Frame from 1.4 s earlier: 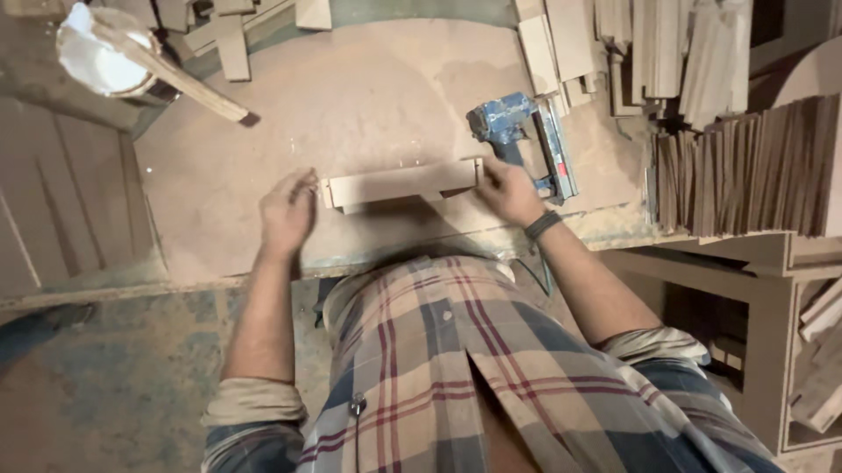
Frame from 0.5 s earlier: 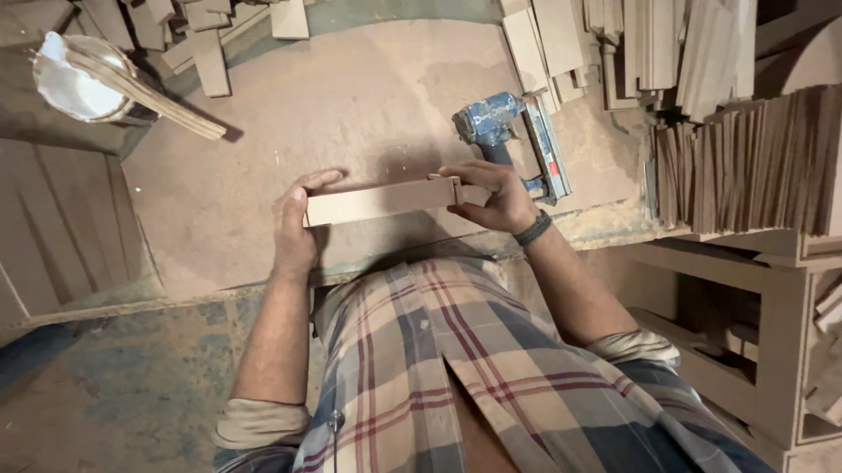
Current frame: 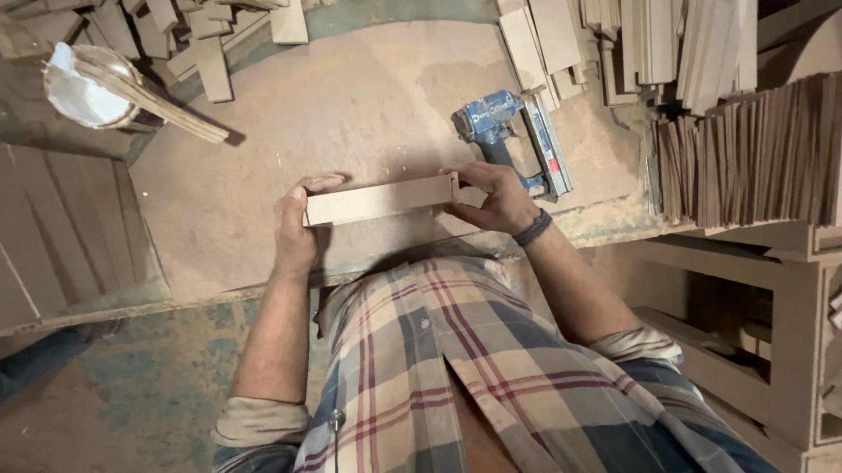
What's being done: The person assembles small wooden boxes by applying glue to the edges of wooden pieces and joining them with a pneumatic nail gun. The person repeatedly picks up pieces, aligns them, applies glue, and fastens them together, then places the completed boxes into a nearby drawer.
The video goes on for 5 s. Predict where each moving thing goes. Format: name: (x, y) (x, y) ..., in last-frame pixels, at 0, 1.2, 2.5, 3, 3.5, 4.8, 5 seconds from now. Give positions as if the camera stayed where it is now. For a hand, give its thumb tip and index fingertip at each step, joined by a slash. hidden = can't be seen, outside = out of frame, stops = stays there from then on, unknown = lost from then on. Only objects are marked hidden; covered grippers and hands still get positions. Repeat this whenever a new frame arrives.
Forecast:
shallow square wooden box: (382, 201) (390, 197) (390, 195) (384, 197) (388, 201) (431, 159) (426, 160)
left hand: (299, 191)/(338, 185) (296, 183)/(334, 184) (299, 184)/(335, 184) (301, 184)/(338, 180) (265, 172)/(311, 146) (406, 201)/(409, 176) (423, 251)/(417, 227)
right hand: (448, 207)/(441, 171) (466, 206)/(463, 172) (439, 202)/(441, 175) (430, 205)/(430, 178) (468, 137)/(440, 130) (446, 230)/(442, 191) (449, 235)/(460, 193)

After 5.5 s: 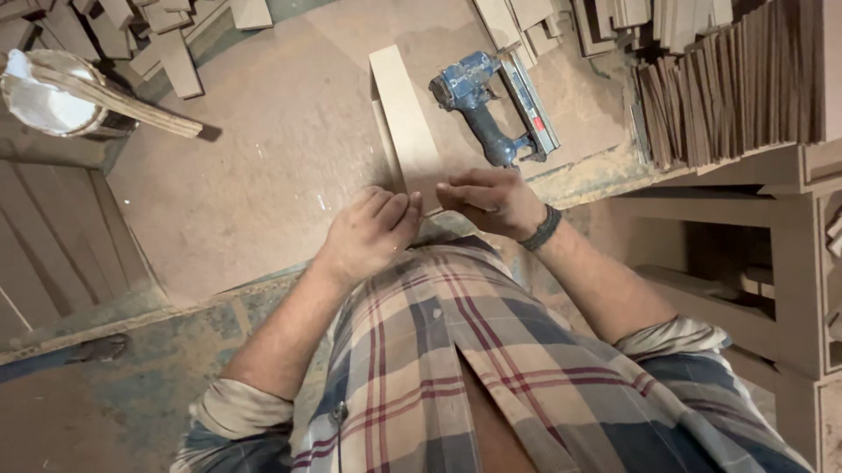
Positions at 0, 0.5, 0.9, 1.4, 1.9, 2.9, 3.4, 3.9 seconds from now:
blue pneumatic nail gun: (493, 102) (492, 102) (506, 165) (541, 208) (525, 210) (520, 210) (517, 207) (499, 219)
right hand: (444, 203)/(439, 188) (469, 138)/(492, 82) (502, 160)/(504, 176) (578, 223)/(564, 264) (559, 217)/(546, 264) (556, 213)/(544, 263) (554, 216)/(539, 256) (534, 226)/(535, 268)

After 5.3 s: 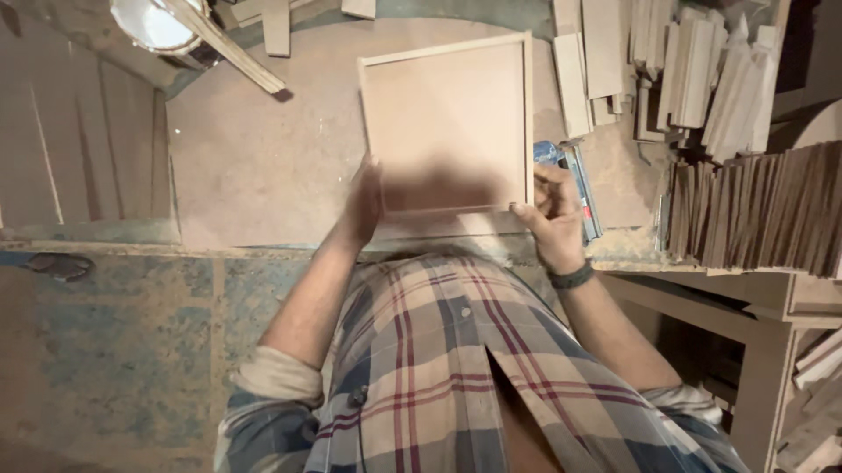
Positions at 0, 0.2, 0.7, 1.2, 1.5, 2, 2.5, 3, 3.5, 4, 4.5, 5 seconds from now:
blue pneumatic nail gun: (563, 173) (563, 173) (563, 173) (563, 173) (551, 179) (553, 211) (580, 228) (567, 215) (568, 213) (560, 219) (555, 221) (593, 194)
left hand: (382, 161)/(403, 152) (419, 149)/(422, 143) (459, 207)/(466, 190) (456, 213)/(460, 197) (463, 208)/(460, 197) (465, 205)/(463, 197) (466, 200)/(460, 197) (468, 200)/(462, 196) (468, 199)/(463, 196) (463, 197)/(460, 200) (459, 204)/(467, 157) (449, 201)/(433, 156)
right hand: (505, 202)/(524, 168) (477, 206)/(509, 171) (481, 205)/(475, 172) (489, 200)/(475, 174) (515, 191)/(550, 157) (540, 220)/(540, 220) (613, 247)/(587, 279) (601, 228)/(576, 269) (600, 227)/(578, 278) (590, 229)/(568, 277) (583, 229)/(562, 276) (609, 194)/(589, 217)

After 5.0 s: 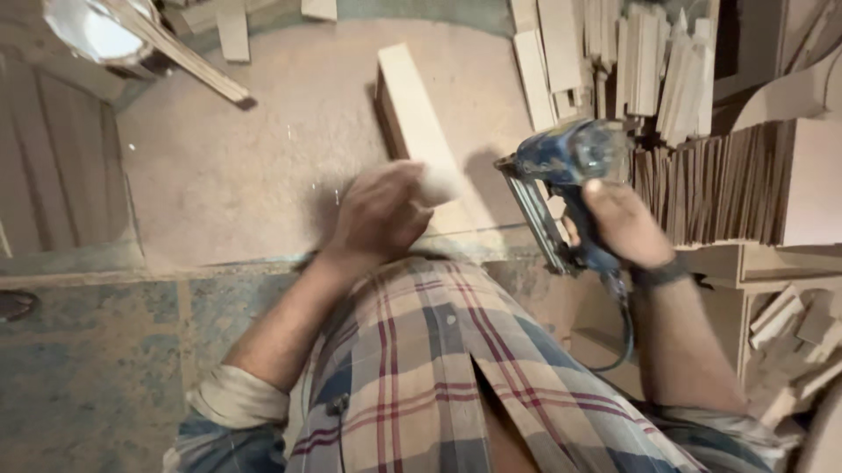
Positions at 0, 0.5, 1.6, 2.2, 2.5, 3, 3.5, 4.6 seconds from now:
shallow square wooden box: (413, 125) (443, 133) (393, 125) stops
blue pneumatic nail gun: (566, 184) (535, 175) (540, 174) (540, 174) (540, 174) (540, 174) (532, 176) (530, 204)
left hand: (430, 201)/(411, 157) (429, 172)/(445, 98) (426, 203)/(418, 186) (418, 206)/(414, 200) (417, 207)/(414, 197) (419, 207)/(418, 196) (417, 210)/(417, 195) (429, 200)/(424, 201)
right hand: (581, 183)/(563, 206) (484, 198)/(518, 155) (441, 195)/(445, 182) (437, 195)/(438, 188) (437, 198)/(438, 189) (440, 196)/(437, 189) (497, 186)/(527, 151) (563, 211)/(546, 251)

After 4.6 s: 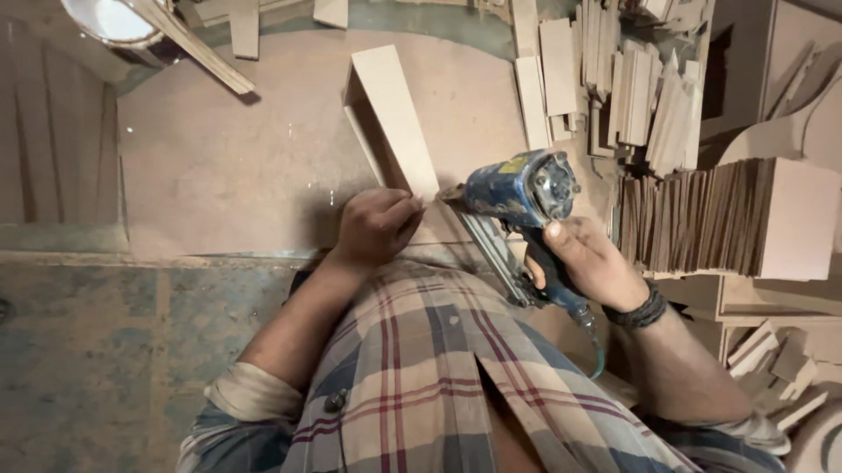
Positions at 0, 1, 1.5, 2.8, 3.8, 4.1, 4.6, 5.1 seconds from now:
blue pneumatic nail gun: (521, 215) (509, 210) (506, 215) (513, 187) (521, 187) stops
left hand: (423, 206)/(418, 207) (422, 207)/(417, 209) (421, 206)/(419, 183) (356, 184)/(327, 155) (411, 212)/(408, 201) (410, 213)/(407, 204) (403, 216)/(406, 201) (406, 210)/(407, 202)
right hand: (552, 225)/(533, 264) (541, 213)/(531, 264) (540, 220)/(526, 266) (506, 187)/(507, 168) (424, 208)/(423, 191) (421, 208)/(423, 195) (421, 212)/(421, 192) (429, 206)/(419, 192)

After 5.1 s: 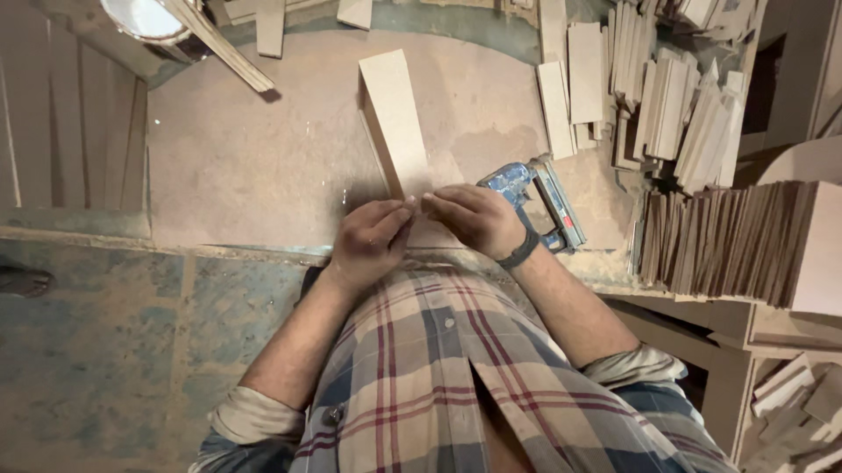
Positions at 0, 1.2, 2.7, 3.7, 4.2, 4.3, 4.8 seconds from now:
blue pneumatic nail gun: (535, 200) (523, 239) (506, 220) (490, 226) (538, 222) (550, 215) (530, 208)
left hand: (414, 214)/(414, 206) (415, 215)/(415, 208) (420, 220)/(421, 205) (413, 209)/(411, 176) (387, 202)/(405, 180) (376, 202)/(382, 173) (349, 163)/(336, 100)
right hand: (437, 212)/(428, 197) (523, 236)/(521, 256) (547, 232)/(532, 267) (528, 231)/(524, 276) (562, 224)/(547, 243) (557, 212)/(553, 221) (511, 210)/(530, 188)

